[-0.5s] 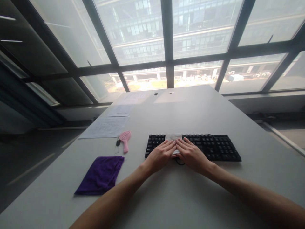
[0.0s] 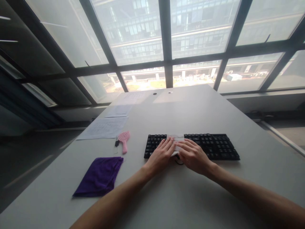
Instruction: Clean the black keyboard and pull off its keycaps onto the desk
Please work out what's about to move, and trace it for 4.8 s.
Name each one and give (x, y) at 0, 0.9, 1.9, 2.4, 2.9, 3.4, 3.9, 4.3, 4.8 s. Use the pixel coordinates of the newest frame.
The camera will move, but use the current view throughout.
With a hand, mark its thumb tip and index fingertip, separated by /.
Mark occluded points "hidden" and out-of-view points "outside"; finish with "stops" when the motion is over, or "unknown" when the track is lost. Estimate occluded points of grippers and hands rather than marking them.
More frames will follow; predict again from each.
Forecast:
left hand: (175, 154)/(178, 143) (179, 160)/(180, 143) (173, 155)/(181, 148) (173, 153)/(180, 146) (175, 153)/(178, 144) (175, 154)/(181, 149) (177, 158)/(178, 141) unknown
right hand: (179, 153)/(176, 152) (175, 158)/(174, 141) (178, 155)/(175, 149) (178, 155)/(174, 144) (184, 149)/(178, 148) (180, 153)/(177, 151) (179, 157)/(175, 142) (179, 157)/(175, 143) (179, 156)/(174, 144)

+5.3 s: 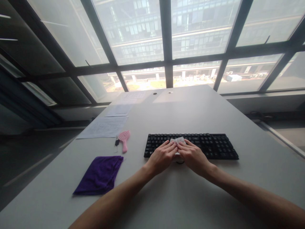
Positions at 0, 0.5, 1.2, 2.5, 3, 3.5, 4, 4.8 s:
white cleaning wipe: (177, 144) (178, 146) (179, 144) (187, 141) (188, 140) (189, 142) (188, 146) (189, 142)
left hand: (176, 155)/(180, 148) (176, 154)/(180, 146) (175, 155)/(182, 145) (188, 156)/(189, 140) (188, 154)/(191, 146) (192, 155)/(193, 152) (191, 160)/(188, 138) (186, 153)/(190, 146)
right hand: (181, 153)/(174, 150) (179, 151)/(181, 154) (184, 146)/(182, 148) (189, 154)/(184, 139) (190, 154)/(186, 146) (193, 154)/(193, 158) (190, 157)/(184, 140) (192, 152)/(188, 154)

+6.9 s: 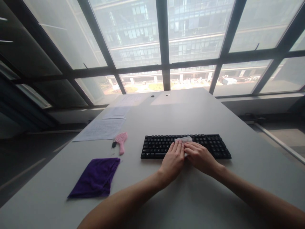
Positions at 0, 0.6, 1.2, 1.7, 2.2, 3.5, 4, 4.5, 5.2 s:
white cleaning wipe: (184, 142) (185, 143) (186, 144) (188, 144) (195, 145) (194, 145) stops
left hand: (182, 155)/(184, 144) (181, 154)/(182, 144) (185, 156)/(189, 146) (187, 156)/(192, 147) (189, 156)/(190, 147) (190, 158)/(191, 146) (190, 157)/(191, 147) (191, 159)/(192, 155) (189, 156)/(190, 145)
right hand: (188, 154)/(183, 152) (186, 154)/(183, 155) (191, 147)/(185, 140) (191, 145)/(186, 143) (200, 136)/(196, 134) (195, 155)/(191, 144) (195, 154)/(188, 144) (195, 155)/(186, 142) (190, 159)/(185, 150)

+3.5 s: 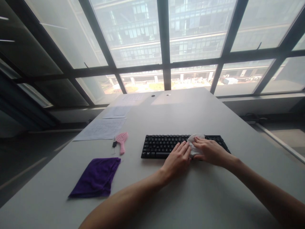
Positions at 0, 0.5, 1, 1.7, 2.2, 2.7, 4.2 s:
left hand: (191, 158)/(192, 147) (191, 158)/(192, 147) (192, 159)/(193, 156) (190, 156)/(192, 146) (191, 158)/(192, 147) (191, 158)/(192, 147) (185, 155)/(193, 148)
right hand: (196, 156)/(192, 145) (196, 154)/(189, 144) (196, 155)/(187, 143) (191, 159)/(186, 150) (196, 146)/(192, 148) (195, 147)/(194, 150) (192, 148)/(190, 150)

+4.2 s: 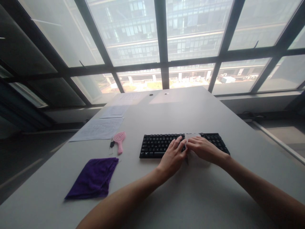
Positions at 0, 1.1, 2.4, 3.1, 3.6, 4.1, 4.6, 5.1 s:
left hand: (183, 153)/(191, 146) (185, 153)/(192, 147) (188, 162)/(191, 148) (187, 160)/(190, 148) (186, 159)/(189, 149) (187, 159)/(190, 149) (192, 161)/(191, 148) (194, 156)/(190, 143)
right hand: (191, 147)/(189, 149) (191, 146)/(188, 150) (196, 147)/(194, 147) (192, 147)/(191, 151) (190, 148)/(189, 149) (195, 143)/(196, 147) (198, 139)/(197, 143) (200, 139)/(199, 143)

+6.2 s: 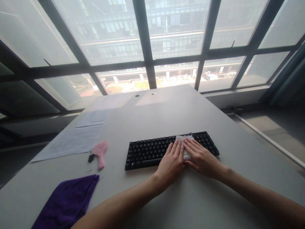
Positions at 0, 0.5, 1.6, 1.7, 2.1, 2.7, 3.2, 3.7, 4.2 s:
white cleaning wipe: (186, 147) (189, 145) (199, 139) (200, 140) (199, 140) (200, 138) (200, 138) stops
left hand: (187, 163)/(184, 144) (192, 160)/(189, 143) (199, 151)/(196, 138) (199, 151)/(196, 138) (200, 152)/(196, 139) (207, 152)/(199, 136) (207, 153)/(201, 139) (206, 151)/(205, 139) (203, 150)/(203, 139)
right hand: (187, 160)/(182, 144) (194, 154)/(185, 146) (202, 150)/(195, 140) (202, 150)/(195, 140) (202, 150)/(195, 142) (207, 144)/(198, 137) (206, 146)/(200, 146) (207, 150)/(198, 139) (207, 149)/(199, 138)

